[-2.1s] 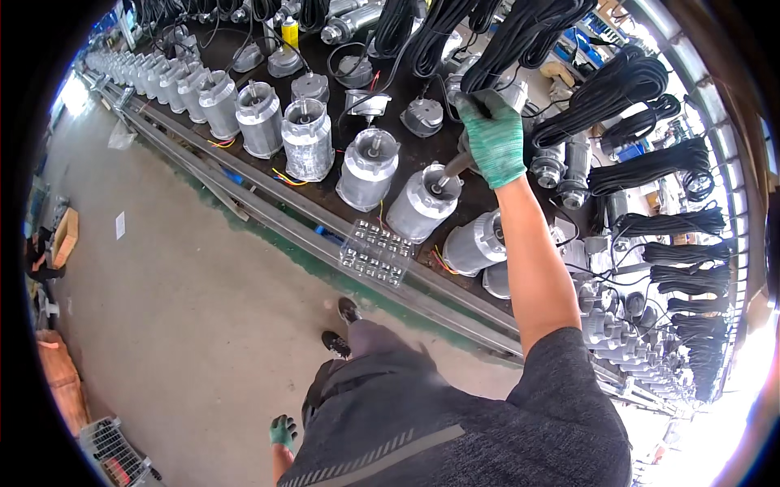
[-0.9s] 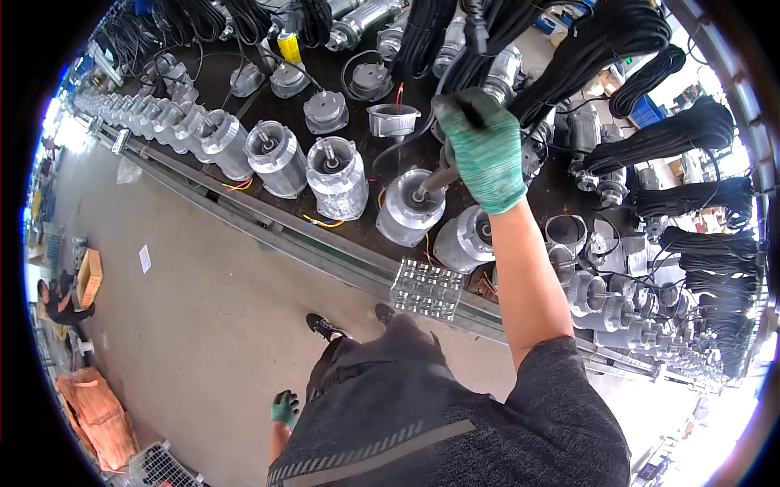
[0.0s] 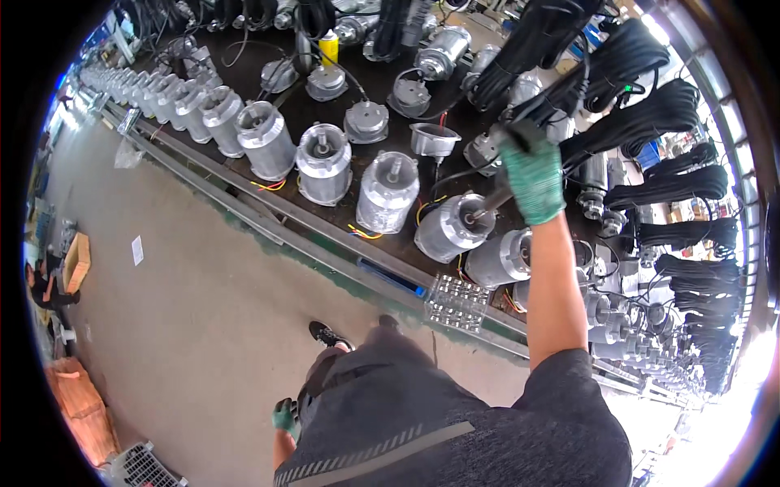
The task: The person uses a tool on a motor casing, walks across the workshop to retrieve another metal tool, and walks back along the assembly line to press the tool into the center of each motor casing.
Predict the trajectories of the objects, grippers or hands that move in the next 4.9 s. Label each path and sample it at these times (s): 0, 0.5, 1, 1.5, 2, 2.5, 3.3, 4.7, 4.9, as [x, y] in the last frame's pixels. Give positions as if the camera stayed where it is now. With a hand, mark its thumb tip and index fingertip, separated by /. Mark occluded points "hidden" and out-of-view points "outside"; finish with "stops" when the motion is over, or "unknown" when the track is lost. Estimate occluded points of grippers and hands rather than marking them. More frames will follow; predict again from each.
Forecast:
cylindrical metal press tool: [497, 198] [408, 158] [402, 162] [368, 99] [322, 127] [316, 125] [247, 107] [206, 88] [199, 85]
left hand: [290, 400]/[290, 396] [269, 400]/[270, 397] [260, 403]/[256, 396] [224, 358]/[227, 356] [215, 342]/[219, 341] [210, 339]/[213, 339] [209, 355]/[213, 355] [166, 309]/[169, 308] [163, 303]/[166, 304]
right hand: [495, 131]/[496, 132] [397, 96]/[404, 98] [396, 111]/[402, 113] [386, 43]/[392, 55] [317, 85]/[325, 88] [318, 85]/[324, 86] [238, 71]/[246, 70] [203, 63]/[210, 62] [199, 59]/[205, 58]

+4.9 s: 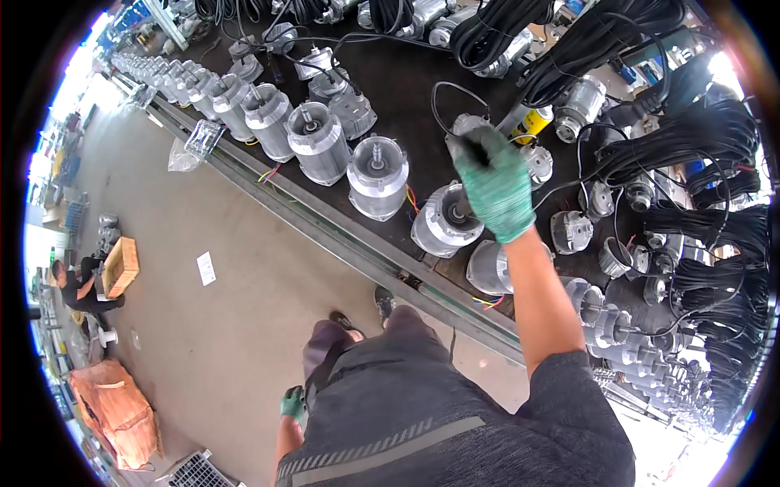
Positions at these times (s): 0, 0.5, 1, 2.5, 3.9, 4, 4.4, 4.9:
cylindrical metal press tool: [464, 207] [432, 145] [372, 154] [306, 113] [247, 92] [238, 89] [184, 61] [211, 80]
left hand: [298, 386]/[299, 384] [285, 366]/[287, 364] [266, 357]/[268, 355] [236, 355]/[239, 352] [189, 297]/[192, 297] [187, 295]/[190, 295] [193, 308]/[198, 309] [195, 308]/[199, 308]
right hand: [453, 148]/[458, 146] [435, 72]/[439, 79] [359, 98]/[367, 100] [299, 67]/[311, 67] [245, 59]/[252, 58] [239, 54]/[245, 53] [185, 30]/[190, 30] [205, 52]/[213, 51]

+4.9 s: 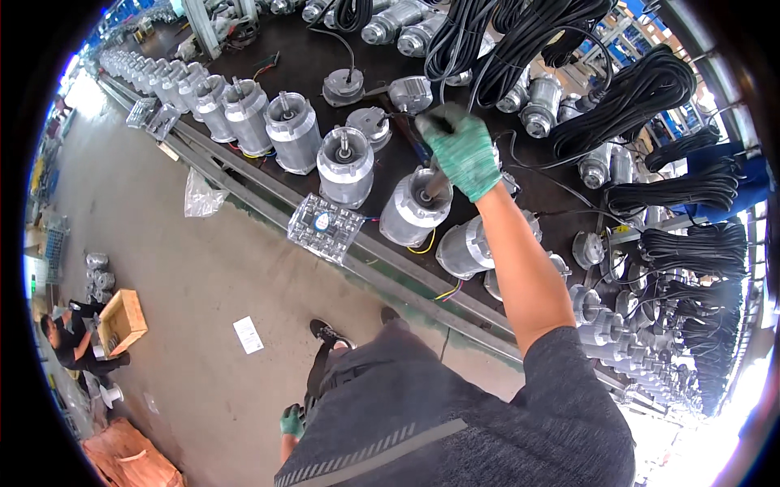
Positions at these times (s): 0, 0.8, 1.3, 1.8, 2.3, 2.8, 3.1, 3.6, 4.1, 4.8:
cylindrical metal press tool: [438, 183] [373, 109] [341, 141] [327, 125] [264, 66] [272, 88] [286, 96] [217, 56] [232, 75] [173, 54]
left hand: [295, 405]/[296, 402] [267, 399]/[269, 396] [240, 371]/[243, 370] [223, 350]/[226, 349] [200, 317]/[204, 317] [195, 326]/[198, 325] [187, 307]/[192, 308] [180, 316]/[184, 315] [168, 302]/[172, 303] [150, 265]/[154, 267]
right hand: [422, 124]/[426, 123] [383, 28]/[386, 33] [329, 89]/[338, 90] [327, 81]/[331, 82] [267, 19]/[272, 24] [272, 50]/[279, 50] [287, 57]/[293, 58] [218, 15]/[226, 17] [234, 42]/[240, 43] [181, 27]/[185, 31]

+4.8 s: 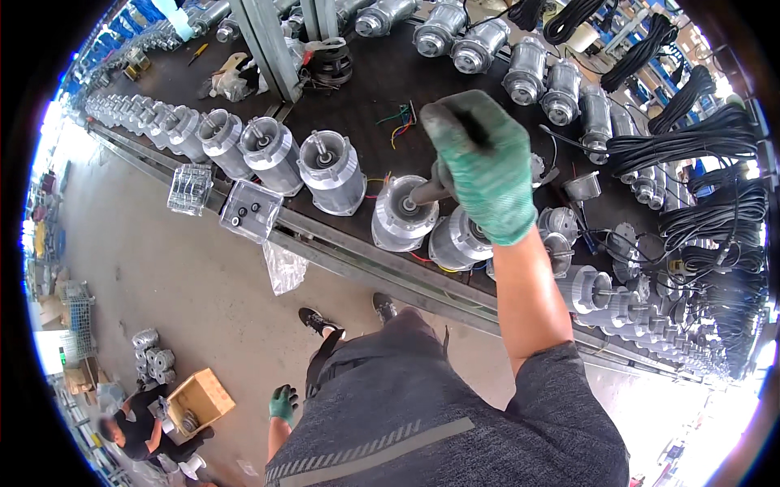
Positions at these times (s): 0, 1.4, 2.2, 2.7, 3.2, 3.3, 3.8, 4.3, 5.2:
cylindrical metal press tool: [434, 190] [297, 124] [324, 140] [229, 102] [243, 120] [237, 129] [174, 94] [204, 118] [228, 117]
left hand: [287, 386]/[289, 384] [285, 394]/[288, 392] [250, 378]/[255, 377] [240, 376]/[245, 375] [221, 358]/[224, 357] [219, 357]/[222, 356] [205, 324]/[209, 324] [194, 319]/[199, 320] [180, 301]/[185, 302]
right hand: [433, 117]/[435, 125] [275, 66]/[283, 71] [307, 86]/[314, 89] [218, 48]/[227, 48] [230, 82]/[240, 82] [228, 85]/[237, 84] [174, 50]/[180, 51] [203, 83]/[209, 84] [229, 68]/[240, 64]

